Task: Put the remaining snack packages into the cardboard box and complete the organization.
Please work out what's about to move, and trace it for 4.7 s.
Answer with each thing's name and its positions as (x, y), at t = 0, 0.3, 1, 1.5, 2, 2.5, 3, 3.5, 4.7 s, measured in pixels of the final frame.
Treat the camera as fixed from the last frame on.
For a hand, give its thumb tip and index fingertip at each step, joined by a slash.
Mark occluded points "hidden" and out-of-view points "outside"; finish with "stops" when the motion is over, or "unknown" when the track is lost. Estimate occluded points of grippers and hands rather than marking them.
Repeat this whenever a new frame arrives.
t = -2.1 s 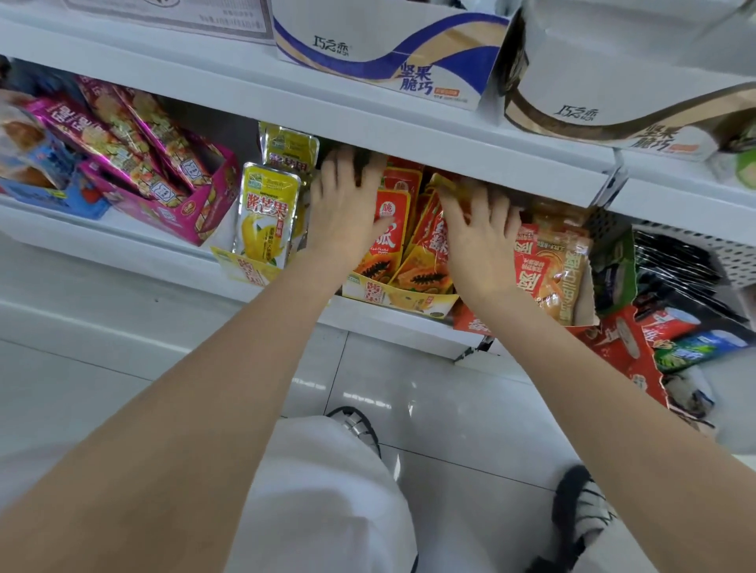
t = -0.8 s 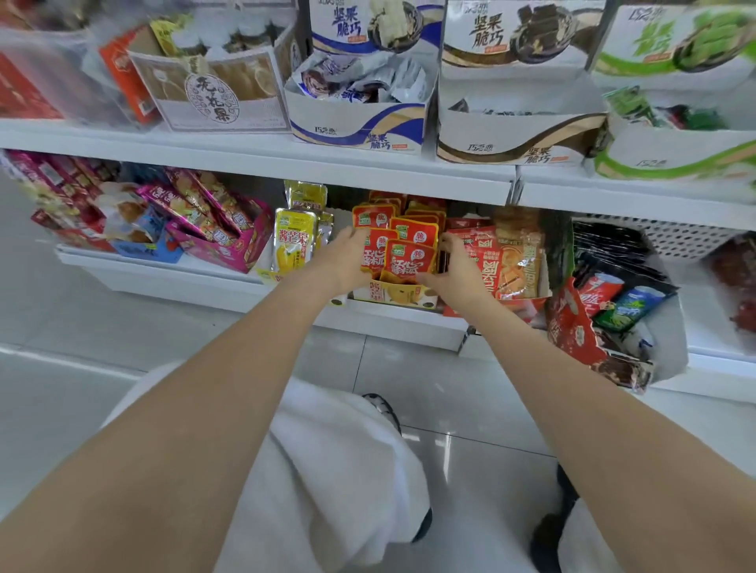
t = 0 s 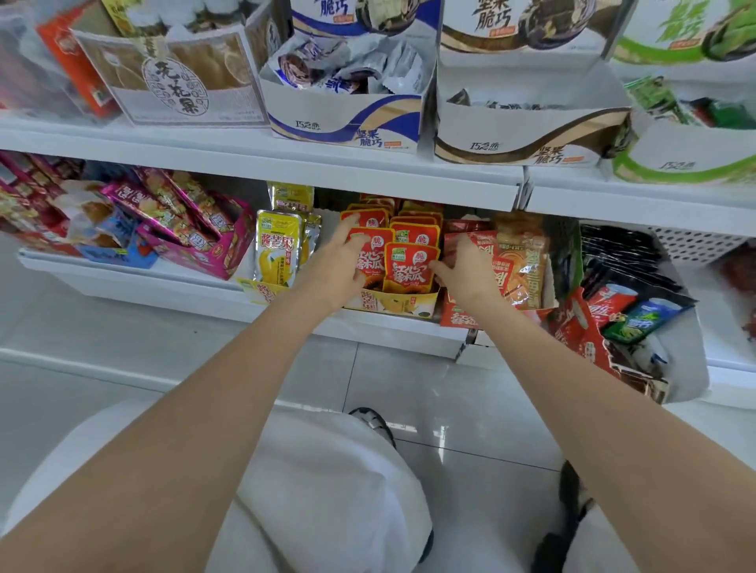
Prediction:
black candy packet with red and green soda cans: (724, 115) (724, 115) (731, 111) (716, 113) outside (682, 29) (692, 6) (710, 2) (636, 309)
black candy packet with red and green soda cans: (695, 112) (695, 112) (695, 112) (695, 112) (695, 112) (712, 118) outside outside (636, 311)
left hand: (363, 268)/(368, 232) (414, 236)/(425, 210) (705, 99)/(707, 82) (715, 105)/(697, 114) (718, 107)/(700, 101) (661, 24)/(636, 34) (679, 9)/(652, 18) (681, 8)/outside (596, 326)/(610, 287)
right hand: (429, 258)/(443, 242) (531, 241)/(545, 218) (729, 124)/(717, 110) (717, 126)/(708, 80) outside (720, 118)/(730, 106) outside outside (686, 293)/(662, 287)

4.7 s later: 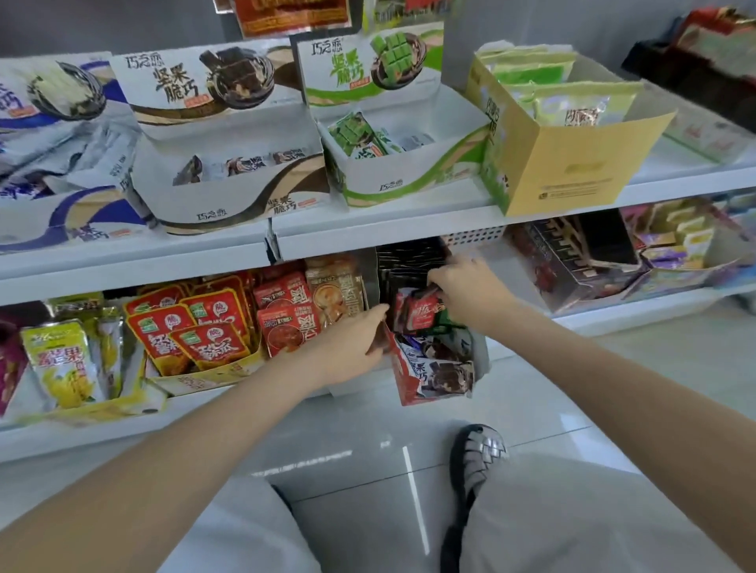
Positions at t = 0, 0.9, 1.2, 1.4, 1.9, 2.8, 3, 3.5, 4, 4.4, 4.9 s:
black candy packet with red and green soda cans: (423, 311) (434, 318) (430, 310) (422, 304) (415, 288) (421, 322) stops
black candy packet with red and green soda cans: (423, 313) (434, 321) (430, 320) (426, 320) (415, 291) (420, 325) stops
dark blue and white chocolate packet: hidden hidden hidden hidden (446, 340) (466, 302) (465, 301) (484, 272) (396, 204) (274, 90) (248, 56)
brown and white chocolate packet: (441, 377) (441, 377) (441, 377) (422, 365) (447, 357) (473, 327) (474, 329) (485, 311) (380, 255) (232, 168) (236, 152)
green and white chocolate packet: hidden hidden hidden hidden hidden hidden hidden (408, 300) (348, 245) (148, 166) (157, 161)
left hand: (385, 343)/(393, 300) (394, 350)/(399, 307) (394, 344)/(397, 306) (391, 339)/(390, 317) (402, 334)/(408, 294) (428, 401)/(416, 368) (412, 389)/(415, 364) (401, 277)/(402, 279) (305, 200)/(312, 209) (83, 156)/(81, 146) (97, 148)/(93, 145)
right hand: (453, 285)/(438, 284) (429, 372)/(427, 337) (432, 394)/(412, 339) (417, 383)/(413, 347) (449, 362)/(441, 323) (467, 334)/(472, 285) (466, 332)/(470, 281) (479, 318)/(485, 305) (386, 263)/(377, 243) (220, 163)/(281, 139) (228, 99)/(264, 92)

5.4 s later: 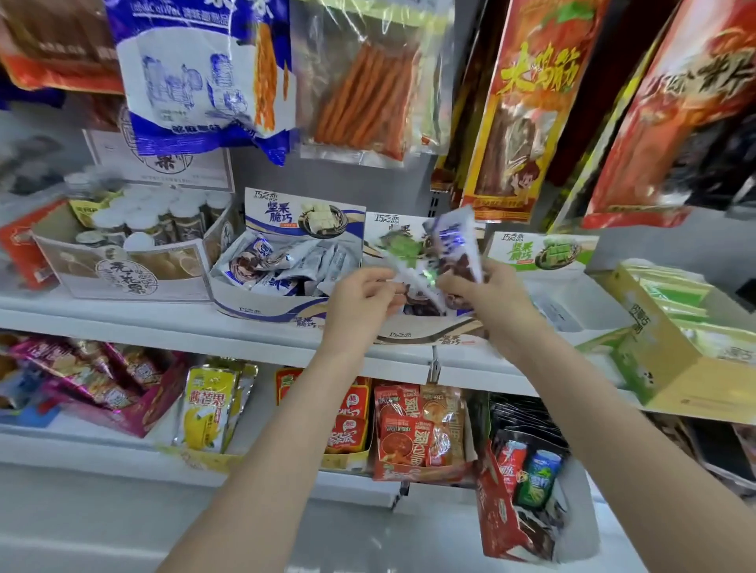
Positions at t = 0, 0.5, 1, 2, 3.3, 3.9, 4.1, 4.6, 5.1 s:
dark blue and white chocolate packet: (456, 245) (602, 280) (588, 275) (320, 261) stops
green and white chocolate packet: (413, 267) (516, 301) stops
light blue and white chocolate packet: hidden hidden hidden hidden hidden (618, 490) (630, 486) (523, 400) (417, 313)
left hand: (388, 283)/(398, 272) (462, 331)/(473, 279) (459, 331)/(437, 325) (301, 307)/(296, 254) (472, 495)/(527, 475) (482, 491)/(520, 463) (563, 478)/(545, 434) (492, 389)/(480, 360) (329, 322)/(336, 276)
right hand: (436, 279)/(445, 266) (594, 306)/(607, 316) (574, 293)/(577, 297) (331, 267)/(327, 254) (561, 513)/(546, 489) (645, 490)/(633, 496) (680, 515)/(665, 510) (560, 417)/(561, 409) (452, 334)/(448, 330)

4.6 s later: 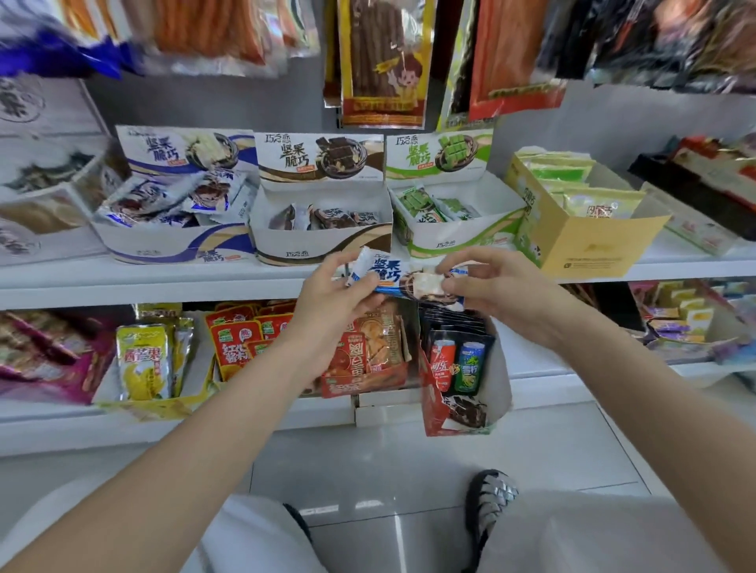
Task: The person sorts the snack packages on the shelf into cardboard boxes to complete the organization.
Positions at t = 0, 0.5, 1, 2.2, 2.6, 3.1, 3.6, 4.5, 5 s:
black candy packet with red and green soda cans: (457, 365) (457, 365) (457, 365) (457, 365) (457, 365) (457, 365) (457, 365) (447, 352) (444, 351)
black candy packet with red and green soda cans: (457, 367) (457, 367) (457, 367) (457, 367) (457, 367) (457, 367) (457, 367) (447, 354) (444, 353)
light blue and white chocolate packet: (404, 278) (301, 217) (355, 198) (175, 187) (156, 193) stops
brown and white chocolate packet: (464, 411) (464, 411) (464, 411) (464, 411) (464, 411) (464, 411) (454, 399) (460, 382) (464, 372)
left hand: (378, 275)/(369, 253) (217, 242)/(216, 196) (263, 253)/(266, 204) (165, 256)/(155, 201) (217, 257)/(223, 229) (409, 386)/(441, 350) (411, 376)/(448, 352) (419, 372)/(439, 345) (415, 370)/(439, 347)
right hand: (439, 286)/(436, 278) (342, 235)/(330, 227) (392, 223)/(378, 206) (177, 196)/(181, 179) (352, 235)/(338, 229) (465, 382)/(461, 378) (465, 390)/(460, 384) (452, 410)/(458, 390) (457, 402)/(459, 388)

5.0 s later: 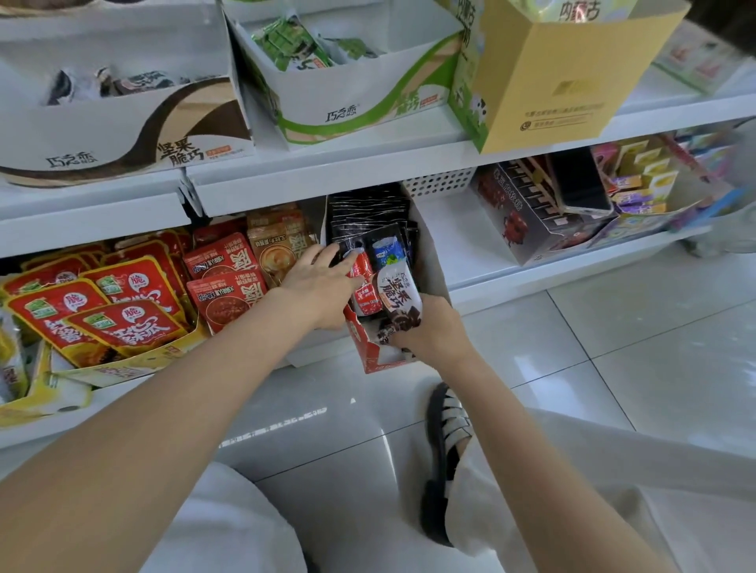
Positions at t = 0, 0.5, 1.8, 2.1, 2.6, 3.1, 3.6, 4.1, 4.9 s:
black candy packet with red and green soda cans: (376, 272) (395, 299) (396, 313) stops
black candy packet with red and green soda cans: (376, 275) (395, 301) (397, 316) stops
brown and white chocolate packet: (399, 298) (464, 292) (502, 227) (450, 220) (94, 30) (78, 67) (36, 43) (80, 79) (80, 79)
brown and white chocolate packet: (396, 332) (452, 340) (411, 260) (310, 247) (81, 76) (57, 85) (79, 77) (140, 79) (132, 74)
left hand: (338, 304)/(369, 269) (367, 311)/(398, 290) (392, 225)/(392, 232) (284, 219)/(275, 160) outside outside outside (14, 110)/(11, 72) (176, 104)/(173, 68)
right hand: (395, 335)/(397, 317) (472, 330)/(465, 321) (445, 279)/(448, 256) (423, 250)/(399, 226) (141, 54)/outside (96, 26)/(108, 40) (48, 47)/(21, 13) (151, 61)/(149, 68) (320, 66)/(339, 77)

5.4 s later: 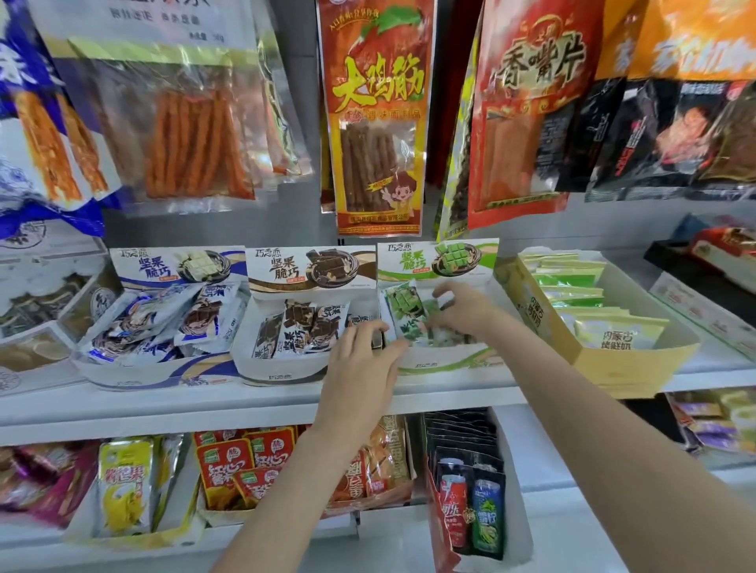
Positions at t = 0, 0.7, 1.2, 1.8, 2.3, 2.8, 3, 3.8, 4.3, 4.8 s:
yellow cardboard box of pale green packets: (597, 328) (594, 337) (584, 340) (579, 334) (592, 330) (617, 313) (630, 311) (660, 304) (660, 304) (583, 313)
pale green milk snack packet: hidden hidden hidden hidden hidden (537, 263) (537, 263) (528, 310) (749, 245) (599, 301)
left hand: (391, 364)/(401, 344) (574, 345)/(552, 296) (590, 353)/(570, 306) (593, 347)/(556, 342) (609, 344)/(582, 323) (603, 310)/(589, 280) (518, 304)/(514, 281) (500, 309)/(511, 286) (639, 308)/(645, 277) (608, 316)/(595, 316)
right hand: (427, 317)/(435, 293) (582, 338)/(574, 271) (584, 331)/(590, 329) (591, 299)/(559, 290) (558, 277)/(545, 260) (628, 252)/(609, 241) (546, 291)/(524, 262) (531, 332)/(531, 304) outside (608, 303)/(604, 309)

